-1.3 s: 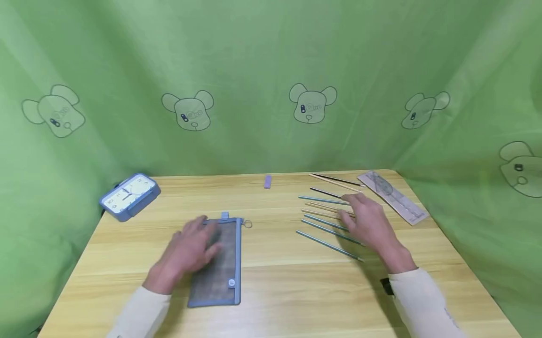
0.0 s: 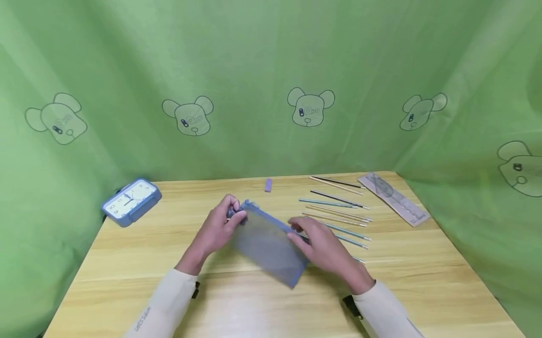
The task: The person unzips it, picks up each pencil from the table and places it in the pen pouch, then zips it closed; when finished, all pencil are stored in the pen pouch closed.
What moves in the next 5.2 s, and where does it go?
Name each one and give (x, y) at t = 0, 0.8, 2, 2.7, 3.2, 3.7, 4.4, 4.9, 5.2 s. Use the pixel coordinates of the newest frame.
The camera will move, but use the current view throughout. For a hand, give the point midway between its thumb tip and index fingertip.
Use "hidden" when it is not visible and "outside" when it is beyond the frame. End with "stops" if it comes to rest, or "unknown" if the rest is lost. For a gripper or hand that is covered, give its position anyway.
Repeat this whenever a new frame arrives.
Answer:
blue mesh zipper pouch: (267, 246) (278, 247) (262, 233) (274, 223) (264, 227) (251, 230) (250, 231) (254, 233) (258, 222)
left hand: (255, 214) (266, 225) (259, 235) (253, 239) (249, 237) (230, 238) (238, 234) (253, 234) (267, 238)
right hand: (300, 228) (278, 210) (266, 219) (266, 226) (270, 226) (307, 215) stops

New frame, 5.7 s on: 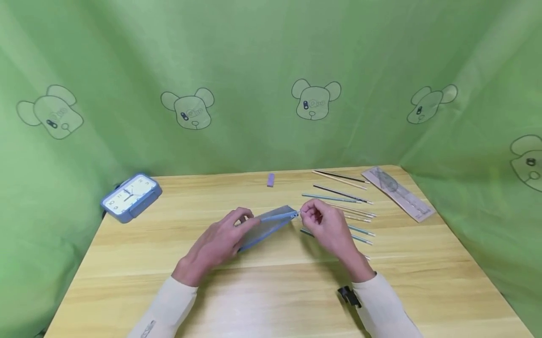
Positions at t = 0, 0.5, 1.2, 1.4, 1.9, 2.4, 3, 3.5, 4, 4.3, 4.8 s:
blue mesh zipper pouch: (265, 226) (255, 235) (236, 229) (236, 229) (236, 229) (237, 230) (237, 229) (237, 229) (238, 229) stops
blue pencil: (335, 244) (335, 244) (335, 244) (335, 244) (332, 244) (332, 247) (331, 250) (325, 249) (311, 234) (285, 244) (262, 243)
left hand: (265, 227) (260, 231) (257, 235) (256, 235) (254, 233) (253, 233) (253, 233) (254, 233) (254, 230) stops
right hand: (316, 214) (301, 205) (339, 235) (346, 244) (346, 251) (346, 250) (345, 254) (343, 252) (324, 234) (300, 244) (275, 237)

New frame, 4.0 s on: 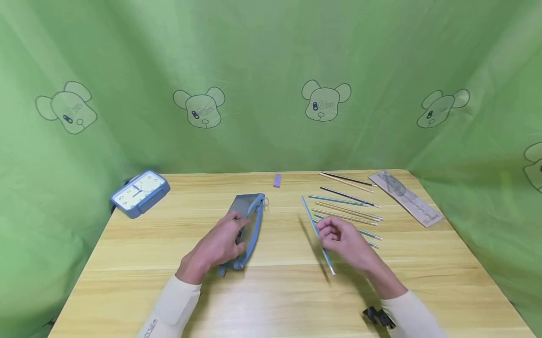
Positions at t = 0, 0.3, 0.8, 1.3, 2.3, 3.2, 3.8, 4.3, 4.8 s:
blue pencil: (318, 235) (292, 244) (269, 242) (264, 236) (253, 231) hidden hidden hidden hidden
blue pencil: (344, 234) (344, 234) (344, 234) (344, 234) (344, 234) (344, 234) (343, 237) (336, 242) (333, 244)
right hand: (331, 236) (306, 244) (281, 237) (277, 228) (269, 230) (350, 229) (362, 240) (352, 247) (348, 249)

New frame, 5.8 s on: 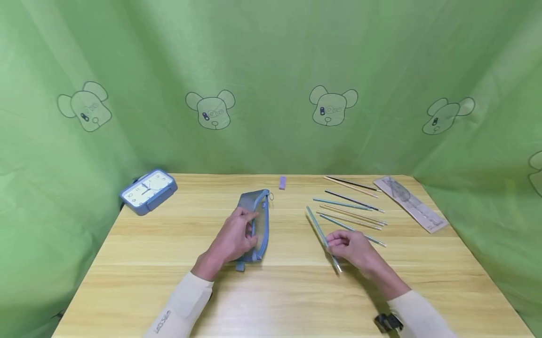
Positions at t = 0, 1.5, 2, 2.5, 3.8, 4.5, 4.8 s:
blue pencil: (324, 239) (265, 225) (261, 225) hidden hidden hidden hidden
right hand: (339, 244) (277, 222) (275, 222) (284, 221) (373, 234) stops

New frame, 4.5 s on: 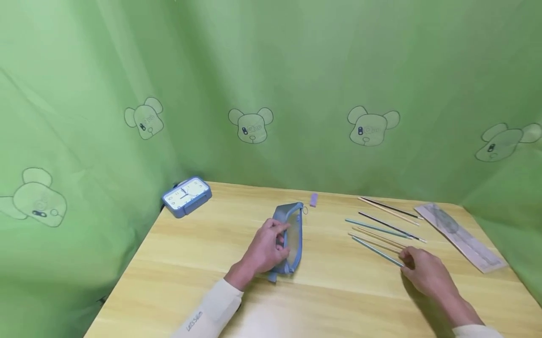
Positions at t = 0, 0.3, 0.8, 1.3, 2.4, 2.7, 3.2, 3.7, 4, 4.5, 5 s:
blue pencil: (386, 256) (386, 257) (384, 265) (381, 265) (380, 266) (373, 258) (345, 240) (315, 243) (309, 239) (297, 238) (295, 236)
right hand: (412, 260) (411, 264) (403, 272) (398, 275) (398, 276) (391, 269) (360, 249) (330, 251) (322, 245) (310, 242) (309, 242)

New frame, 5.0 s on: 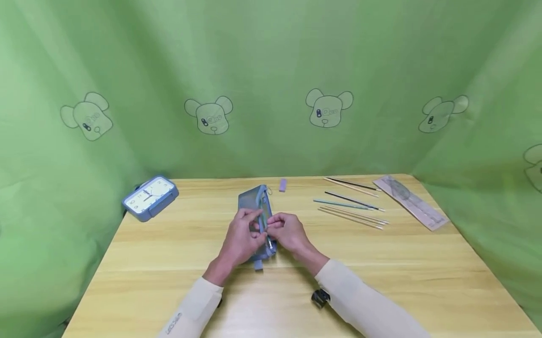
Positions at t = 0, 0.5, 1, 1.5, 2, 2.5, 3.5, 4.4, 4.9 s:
light wooden pencil: (351, 219) (351, 219) (351, 219) (351, 219) (349, 222) (345, 228) (336, 239) (334, 235) (313, 229)
right hand: (280, 228) (283, 225) (320, 225) (366, 222) (368, 225) (362, 233) (351, 245) (350, 239) (327, 234)

